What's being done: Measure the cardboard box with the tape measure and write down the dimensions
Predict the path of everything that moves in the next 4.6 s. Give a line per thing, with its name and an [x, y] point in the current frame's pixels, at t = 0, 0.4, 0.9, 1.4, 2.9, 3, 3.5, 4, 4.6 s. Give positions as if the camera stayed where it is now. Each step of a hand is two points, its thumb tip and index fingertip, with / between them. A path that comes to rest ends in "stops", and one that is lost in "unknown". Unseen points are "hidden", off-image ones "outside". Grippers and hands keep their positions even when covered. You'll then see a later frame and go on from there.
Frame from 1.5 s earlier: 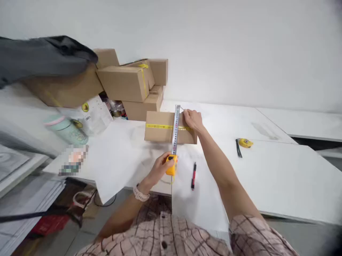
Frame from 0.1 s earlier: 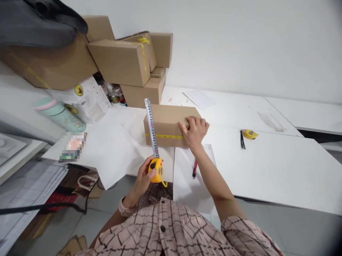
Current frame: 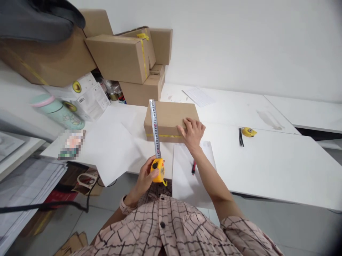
cardboard box with yellow tape stripe: [171, 122] [174, 116] stops
orange-yellow tape measure with yellow strap: [158, 171] [168, 186] [168, 164] [150, 148] [155, 148] stops
red and black pen: [194, 166] [194, 166] [194, 163] [202, 161] [201, 142] stops
left hand: [159, 168]/[160, 158] [171, 197]/[175, 179] [172, 172]/[169, 151] [168, 153]/[170, 144] [190, 162]/[191, 152] stops
right hand: [180, 124]/[183, 122] [219, 127]/[206, 135] [191, 152]/[193, 154] [201, 155]/[195, 152] [192, 141]/[195, 145] stops

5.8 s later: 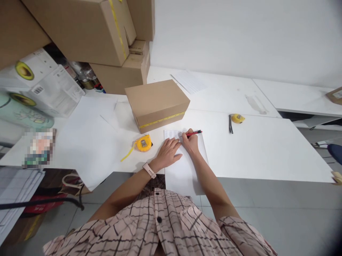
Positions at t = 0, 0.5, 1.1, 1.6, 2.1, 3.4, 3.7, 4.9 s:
cardboard box with yellow tape stripe: [157, 105] [157, 105] [157, 105] [157, 105] [157, 105] [157, 105] [157, 105] [173, 111]
orange-yellow tape measure with yellow strap: [144, 144] [144, 144] [144, 144] [147, 142] [161, 155] [133, 98] [140, 95] [126, 94]
red and black pen: [192, 133] [192, 133] [192, 148] [190, 145] [197, 159] stops
left hand: [182, 154]/[183, 145] [181, 154]/[182, 145] [179, 153]/[181, 145] [149, 148]/[147, 137] [166, 163]/[166, 149] [129, 91]/[124, 89] [137, 86]/[131, 86] [124, 85]/[120, 85]
right hand: [184, 133]/[186, 137] [184, 133]/[186, 138] [189, 145]/[186, 139] [184, 150]/[179, 143] [176, 147]/[170, 149] unknown

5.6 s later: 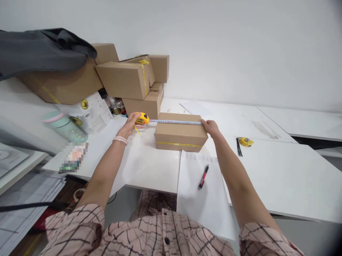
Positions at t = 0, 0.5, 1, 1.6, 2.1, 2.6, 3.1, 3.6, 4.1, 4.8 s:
cardboard box with yellow tape stripe: [181, 132] [181, 132] [181, 132] [181, 132] [183, 129] [179, 119] [177, 118] [177, 118] [177, 130] [178, 128]
orange-yellow tape measure with yellow strap: [142, 119] [179, 161] [185, 149] [161, 144] [155, 123] [176, 149] [180, 156] [180, 156] [161, 176] [180, 197]
left hand: [142, 113]/[140, 113] [181, 160]/[183, 157] [188, 144]/[189, 146] [167, 144]/[162, 138] [158, 118]/[154, 119] [180, 150]/[178, 143] [184, 158]/[182, 149] [184, 158]/[181, 149] [165, 181]/[164, 164] [184, 215]/[183, 176]
right hand: [202, 119]/[204, 127] [188, 107]/[188, 114] [183, 109]/[185, 114] [212, 105]/[203, 110] [195, 113]/[197, 115] [193, 101]/[190, 109] [187, 101]/[190, 110] [187, 101]/[191, 110] [186, 126]/[189, 127] [196, 159]/[189, 165]

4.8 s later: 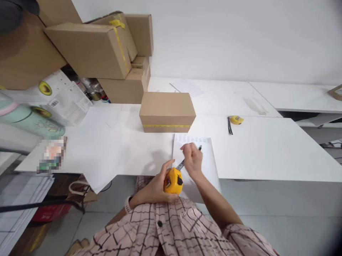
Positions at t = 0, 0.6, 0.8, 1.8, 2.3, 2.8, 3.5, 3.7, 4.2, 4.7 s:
orange-yellow tape measure with yellow strap: [173, 181] [159, 95] [167, 107] [174, 154] [176, 152] hidden hidden hidden hidden hidden
red and black pen: [198, 151] [194, 158] [197, 159] [201, 149] [196, 140] [196, 138] [195, 136] stops
white sheet of paper with handwritten notes: [195, 168] [195, 168] [195, 168] [186, 163] stops
left hand: [178, 197]/[175, 161] [165, 104]/[159, 80] [172, 116]/[170, 94] [173, 161]/[181, 147] [178, 159]/[181, 149] [181, 159]/[185, 150] stops
right hand: [187, 143]/[180, 150] [195, 151]/[198, 146] [200, 152]/[198, 148] [201, 147]/[202, 143] [187, 135]/[185, 138] unknown

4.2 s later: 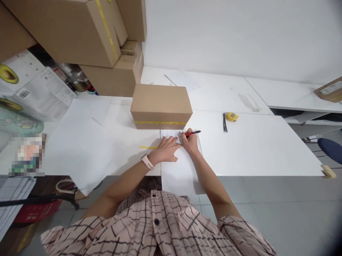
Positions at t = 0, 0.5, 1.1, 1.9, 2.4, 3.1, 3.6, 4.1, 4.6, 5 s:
orange-yellow tape measure with yellow strap: hidden hidden hidden hidden hidden [168, 150] [167, 160] [117, 92] stops
red and black pen: [191, 133] [192, 133] [192, 132] [193, 132] [198, 134] [186, 153] [180, 153] stops
left hand: [176, 158]/[180, 148] [175, 158]/[180, 148] [176, 158]/[180, 148] [176, 158]/[181, 148] [175, 159]/[181, 147] [167, 158]/[168, 146] [168, 169]/[169, 155] [112, 87]/[111, 87] unknown
right hand: [183, 133]/[185, 137] [183, 132]/[186, 136] [184, 132]/[187, 136] [185, 133]/[187, 137] [189, 133]/[191, 137] [194, 149]/[187, 143] [182, 150]/[175, 153] [206, 93]/[210, 98] [183, 97]/[187, 100] [180, 98]/[184, 105]

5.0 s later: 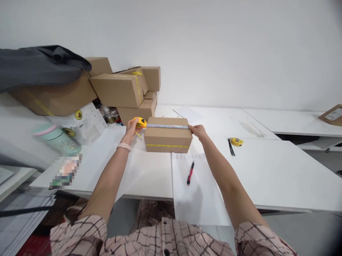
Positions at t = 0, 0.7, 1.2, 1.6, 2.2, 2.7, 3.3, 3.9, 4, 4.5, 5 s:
cardboard box with yellow tape stripe: [168, 134] [168, 134] [168, 134] [168, 134] [168, 134] [168, 134] [168, 134] [173, 133] [176, 130] [174, 124] [174, 125]
orange-yellow tape measure with yellow strap: [141, 123] [140, 123] [138, 123] [168, 166] [168, 144] [170, 149] [164, 149] [146, 138] [146, 133] [172, 149] [174, 156]
left hand: [139, 117]/[137, 120] [138, 118]/[138, 122] [138, 119]/[137, 121] [169, 164]/[173, 162] [167, 138]/[172, 143] [169, 145]/[174, 150] [163, 145]/[167, 148] [148, 138]/[148, 133] [148, 132]/[149, 128] [174, 149]/[173, 140] [176, 154]/[177, 149]
right hand: [187, 126]/[191, 131] [188, 127]/[191, 131] [192, 122]/[192, 126] [176, 115]/[176, 120] [169, 116]/[171, 119] [169, 116]/[171, 120] [174, 109]/[173, 115] [187, 121]/[189, 118] [187, 116]/[190, 114] [186, 110]/[184, 115] [181, 107]/[184, 116]

